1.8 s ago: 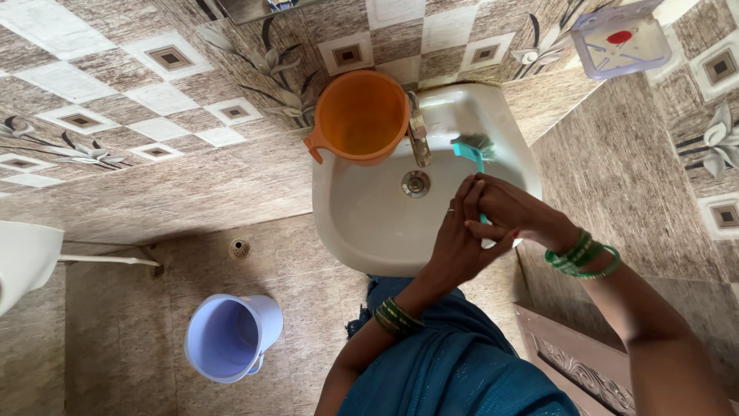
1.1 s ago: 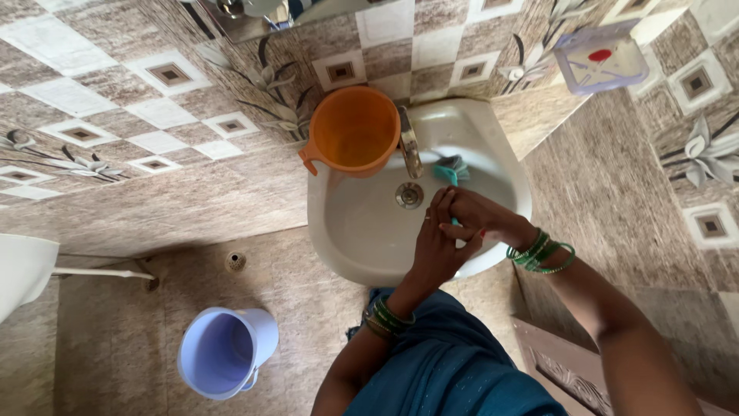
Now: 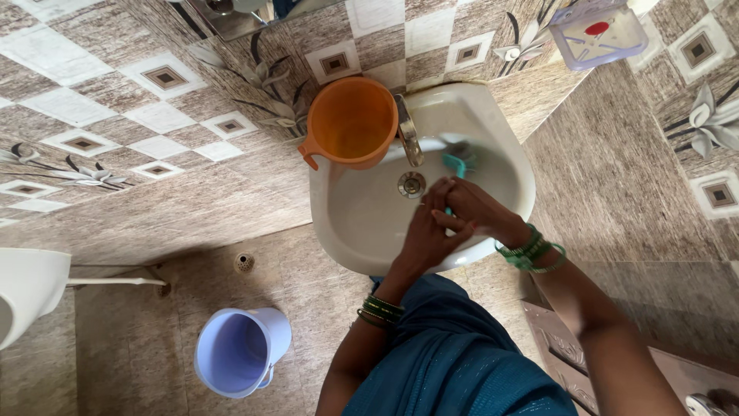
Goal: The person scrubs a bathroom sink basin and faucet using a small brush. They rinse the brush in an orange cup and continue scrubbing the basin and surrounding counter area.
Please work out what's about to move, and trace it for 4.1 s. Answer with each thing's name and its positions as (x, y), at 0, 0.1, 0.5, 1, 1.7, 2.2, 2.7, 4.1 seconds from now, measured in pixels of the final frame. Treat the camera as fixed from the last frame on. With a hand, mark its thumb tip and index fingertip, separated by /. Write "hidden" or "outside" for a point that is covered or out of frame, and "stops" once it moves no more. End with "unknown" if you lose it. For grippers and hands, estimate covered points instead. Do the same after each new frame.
teal scrub brush: (458, 177) (476, 187) (478, 188) (481, 213) (446, 230) (445, 229) (456, 209) (441, 240)
left hand: (473, 227)/(451, 180) (486, 241)/(469, 189) (486, 242)/(481, 193) (473, 272)/(473, 229) (444, 275)/(451, 251) (443, 274)/(445, 240) (457, 245)/(455, 217) (476, 279)/(467, 270)
right hand: (433, 214)/(447, 212) (441, 223)/(460, 223) (444, 226)/(453, 225) (430, 245)/(440, 230) (423, 247)/(417, 240) (423, 250)/(428, 246) (424, 234)/(435, 232) (445, 267)/(441, 263)

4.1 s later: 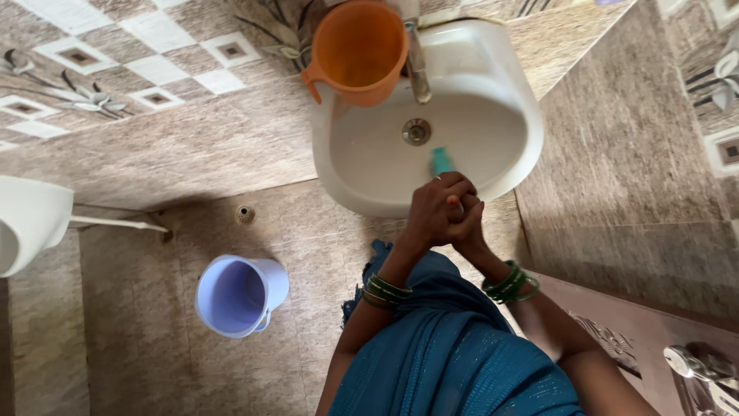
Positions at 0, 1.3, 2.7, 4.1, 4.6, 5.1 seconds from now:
teal scrub brush: (446, 173) (381, 174) (407, 183) (475, 146) (403, 179) (401, 175)
left hand: (479, 209)/(470, 201) (450, 201)/(431, 204) (487, 212)/(462, 216) (375, 164)/(374, 158) (366, 167)/(363, 163) (377, 179)/(373, 177)
right hand: (448, 202)/(443, 200) (446, 187)/(416, 173) (483, 187)/(470, 161) (476, 159)/(466, 182) (469, 172)/(438, 198) (426, 186)/(407, 205)

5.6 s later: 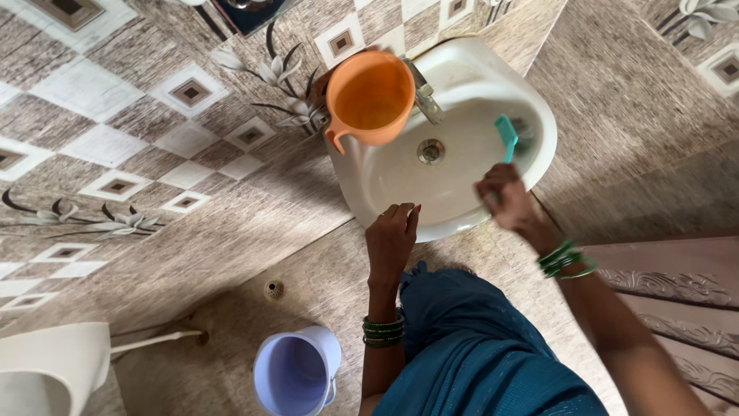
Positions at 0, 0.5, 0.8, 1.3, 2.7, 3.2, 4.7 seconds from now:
teal scrub brush: (509, 151) (471, 195) (497, 169) (511, 147) (469, 184) (501, 141) (475, 187)
left hand: (418, 208)/(411, 209) (415, 205)/(411, 203) (426, 210)/(421, 208) (423, 213)/(419, 209) (390, 218)/(387, 219) (417, 227)/(411, 230) (420, 215)/(415, 219)
right hand: (483, 185)/(493, 199) (533, 185)/(501, 212) (528, 172)/(494, 191) (485, 189)/(486, 201) (469, 197)/(462, 199) (508, 178)/(510, 157) (498, 192)/(497, 187)

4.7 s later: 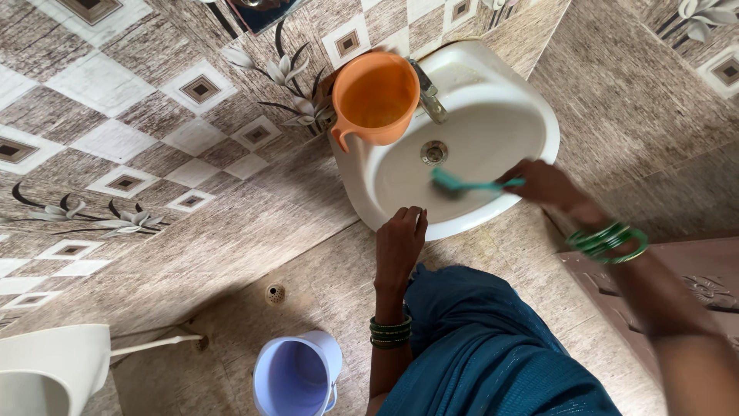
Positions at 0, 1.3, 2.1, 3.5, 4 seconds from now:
teal scrub brush: (476, 186) (461, 130) (490, 110) (461, 119) (439, 134)
left hand: (424, 212)/(419, 216) (439, 197)/(433, 203) (443, 202)/(441, 201) (455, 204)/(448, 204) (461, 206)/(455, 209)
right hand: (499, 190)/(497, 185) (488, 128)/(482, 132) (517, 113)/(507, 109) (492, 117)/(485, 113) (467, 131)/(460, 126)

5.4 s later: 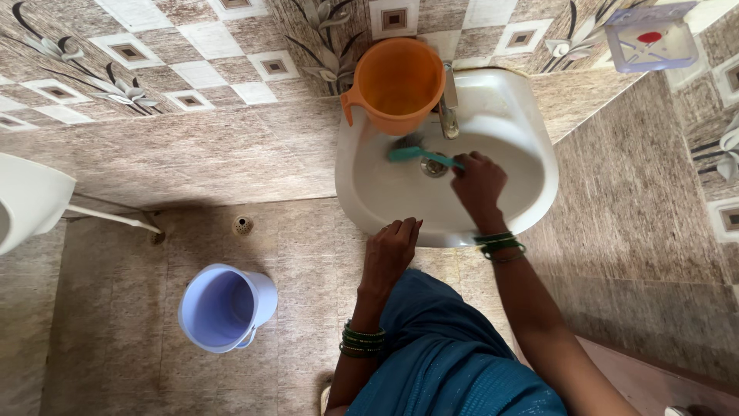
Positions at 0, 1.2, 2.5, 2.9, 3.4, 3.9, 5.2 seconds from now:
teal scrub brush: (431, 156) (410, 213) (380, 198) (370, 203) (369, 200) (372, 203) (409, 195)
left hand: (418, 226)/(411, 228) (412, 230)/(405, 232) (362, 226)/(357, 229) (363, 226)/(358, 228) (362, 226)/(359, 228) (364, 225)/(361, 228) (368, 224)/(363, 229)
right hand: (461, 167)/(456, 164) (433, 223)/(432, 217) (388, 211)/(396, 225) (385, 223)/(394, 239) (384, 230)/(391, 228) (379, 217)/(391, 231) (405, 215)/(406, 216)

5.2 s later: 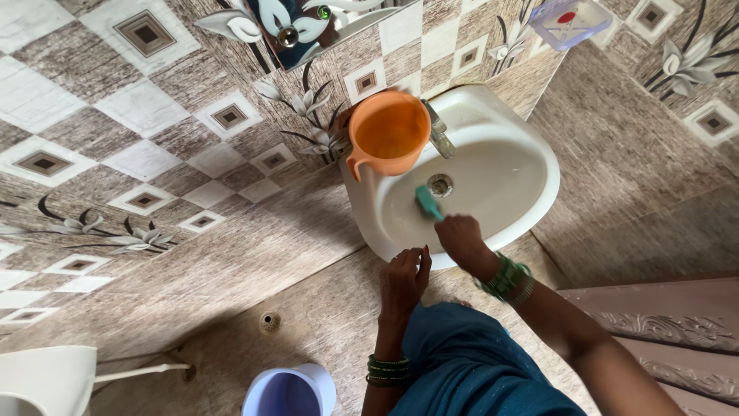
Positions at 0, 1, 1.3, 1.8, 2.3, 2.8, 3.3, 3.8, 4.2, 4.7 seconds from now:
teal scrub brush: (438, 215) (458, 212) (434, 221) (440, 204) (453, 221) (446, 234) (455, 227) (458, 220) (456, 223) (472, 207)
right hand: (443, 233)/(444, 234) (467, 239)/(471, 241) (443, 239)/(444, 243) (448, 225)/(451, 230) (470, 226)/(472, 219) (450, 237)/(449, 226) (449, 239)/(452, 229) (457, 230)/(452, 222) (458, 230)/(457, 223) (444, 233)/(451, 221)

